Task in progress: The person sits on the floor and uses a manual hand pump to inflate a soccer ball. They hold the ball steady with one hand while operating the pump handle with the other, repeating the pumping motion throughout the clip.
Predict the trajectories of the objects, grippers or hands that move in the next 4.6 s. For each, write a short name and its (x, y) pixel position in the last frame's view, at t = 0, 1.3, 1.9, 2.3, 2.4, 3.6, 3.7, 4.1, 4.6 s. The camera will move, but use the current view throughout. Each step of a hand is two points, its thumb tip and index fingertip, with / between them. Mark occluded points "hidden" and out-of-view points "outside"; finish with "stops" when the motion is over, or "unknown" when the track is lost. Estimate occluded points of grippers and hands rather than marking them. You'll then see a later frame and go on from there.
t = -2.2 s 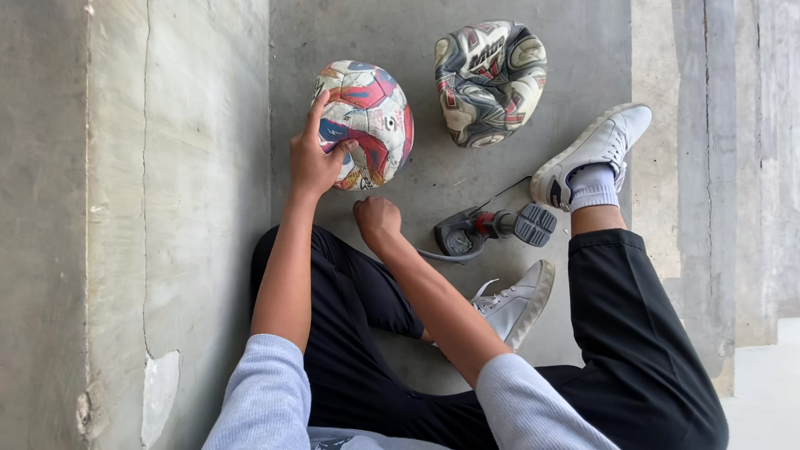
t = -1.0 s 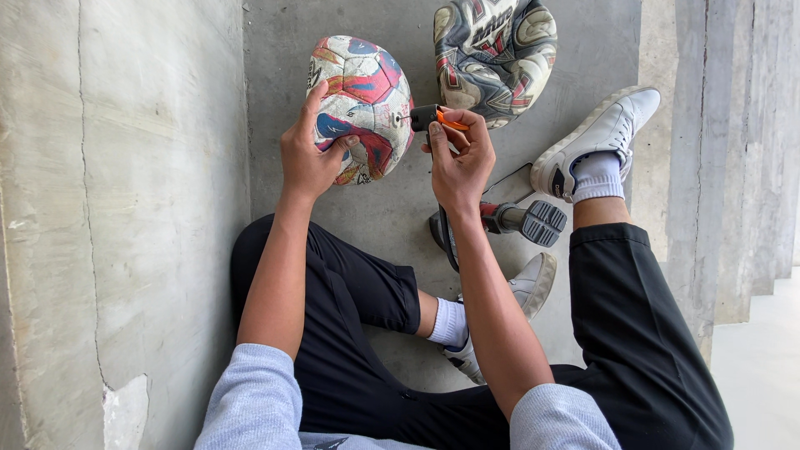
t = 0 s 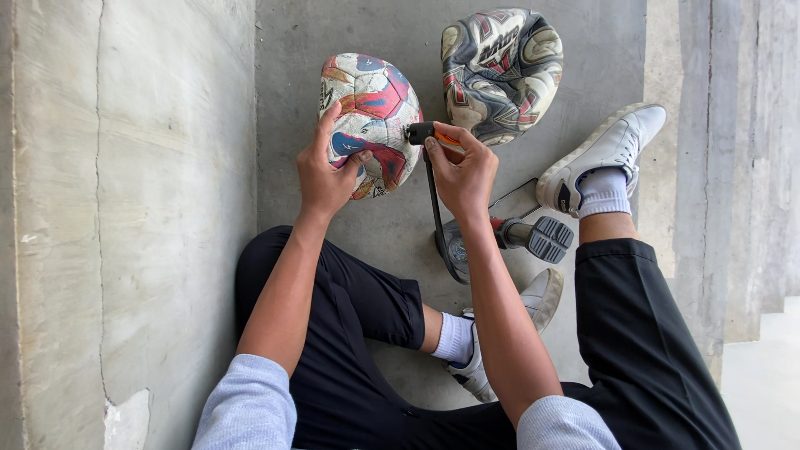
white, pink and blue soccer ball: (370, 125) (389, 255) (391, 249) (391, 250) (391, 249) (393, 265) (392, 268) (392, 258) (393, 251)
gray and red air pump with hose: (498, 234) (508, 361) (507, 356) (510, 357) (513, 358) (503, 355) stops
left hand: (373, 150)/(338, 106) (396, 279)/(375, 240) (398, 271)/(373, 235) (398, 271)/(373, 235) (397, 270)/(372, 234) (403, 270)/(378, 238) stops
right hand: (431, 141)/(437, 123) (472, 257)/(447, 252) (446, 269)/(443, 245) (447, 269)/(448, 248) (449, 267)/(449, 249) (530, 368)/(537, 349) (528, 368)/(536, 348) (522, 368)/(536, 348) (528, 372)/(534, 358)

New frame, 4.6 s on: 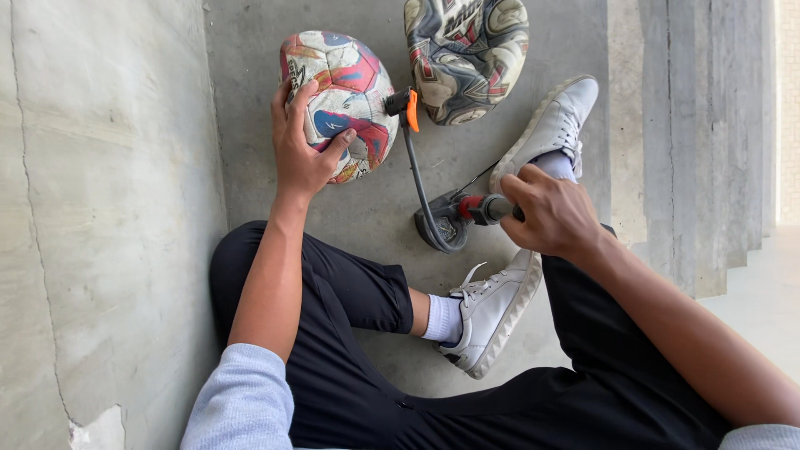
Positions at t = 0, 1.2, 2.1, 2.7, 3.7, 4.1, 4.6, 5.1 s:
white, pink and blue soccer ball: (339, 106) (341, 106) (380, 138) (376, 147) stops
left hand: (357, 131)/(313, 84) (361, 136)/(318, 87) (392, 170)/(363, 123) (394, 185)/(355, 130) stops
right hand: (509, 218)/(514, 203) (500, 208)/(515, 214) (492, 199)/(502, 205) (487, 167)/(499, 178) (519, 143)/(510, 169) (519, 136)/(514, 156) (501, 145)/(496, 161) (491, 151)/(488, 163)

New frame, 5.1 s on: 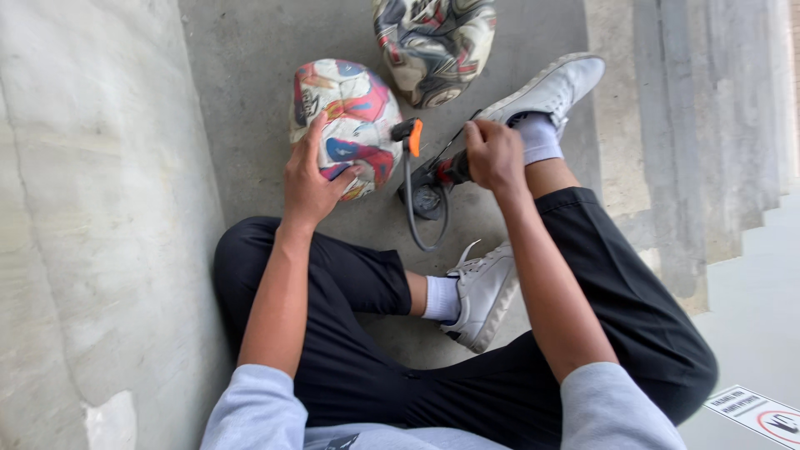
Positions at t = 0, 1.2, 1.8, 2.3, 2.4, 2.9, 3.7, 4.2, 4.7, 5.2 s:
left hand: (367, 170)/(323, 114) (373, 155)/(353, 116) (361, 157)/(353, 120) stops
right hand: (464, 125)/(463, 137) (459, 136)/(471, 155) (468, 145)/(478, 150) (479, 136)/(492, 146) (469, 141)/(479, 150) (472, 137)/(482, 147) (468, 141)/(479, 153) (469, 137)/(482, 150) (462, 142)/(475, 152) (461, 143)/(471, 155)

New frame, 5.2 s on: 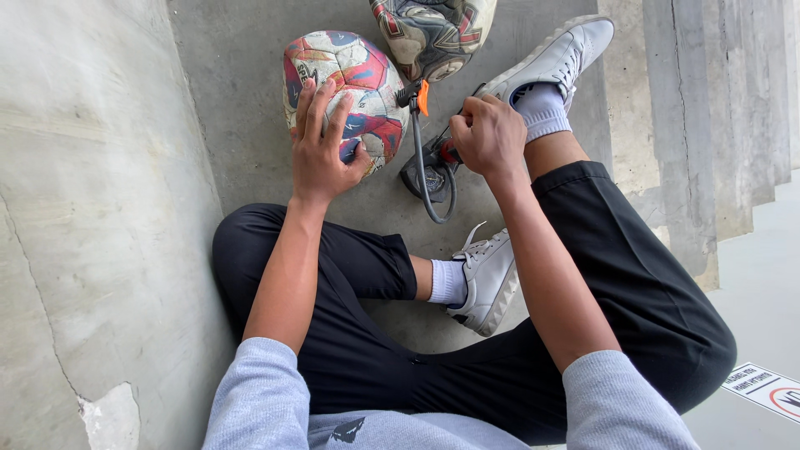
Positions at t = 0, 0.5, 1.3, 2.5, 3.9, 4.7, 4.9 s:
right hand: (464, 120)/(474, 132) (467, 117)/(478, 131) (461, 119)/(463, 127) (462, 115)/(466, 127) (471, 112)/(486, 122) (489, 94)/(502, 111) (476, 102)/(490, 118)

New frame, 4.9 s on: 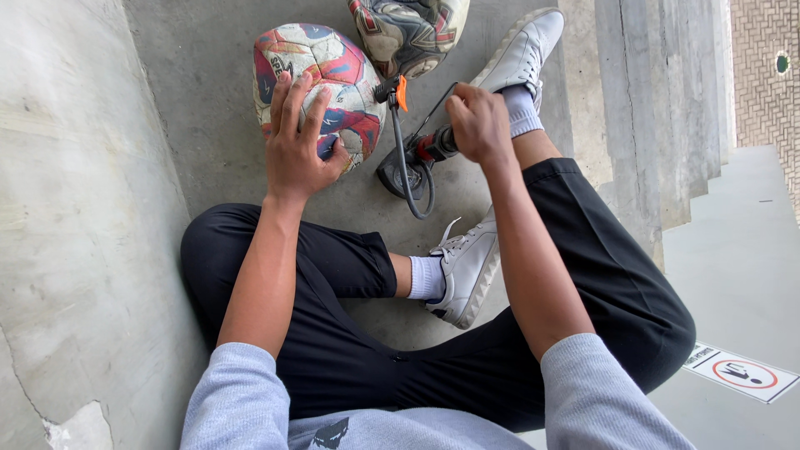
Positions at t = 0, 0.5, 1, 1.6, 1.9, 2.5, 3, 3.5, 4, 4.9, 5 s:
right hand: (454, 101)/(468, 117) (452, 96)/(464, 110) (449, 96)/(469, 113) (442, 105)/(467, 117) (446, 108)/(464, 119) (446, 108)/(463, 119) (452, 102)/(468, 117) (453, 94)/(467, 114) (432, 105)/(451, 118) (457, 72)/(465, 106) (465, 73)/(469, 105)

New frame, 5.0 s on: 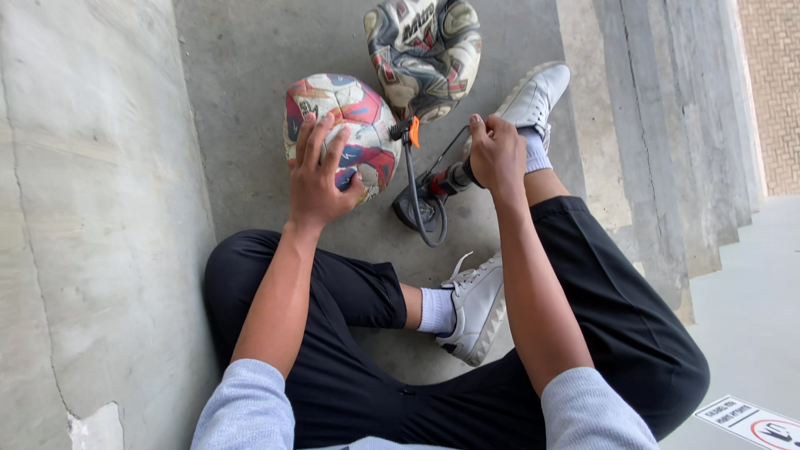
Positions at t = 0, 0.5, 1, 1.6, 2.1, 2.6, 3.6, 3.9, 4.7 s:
right hand: (477, 117)/(481, 145) (438, 142)/(478, 150) (438, 159)/(471, 159) (444, 150)/(459, 160) (446, 127)/(467, 155) (460, 118)/(482, 147) (444, 128)/(465, 151) (454, 122)/(473, 144) (456, 130)/(475, 152)

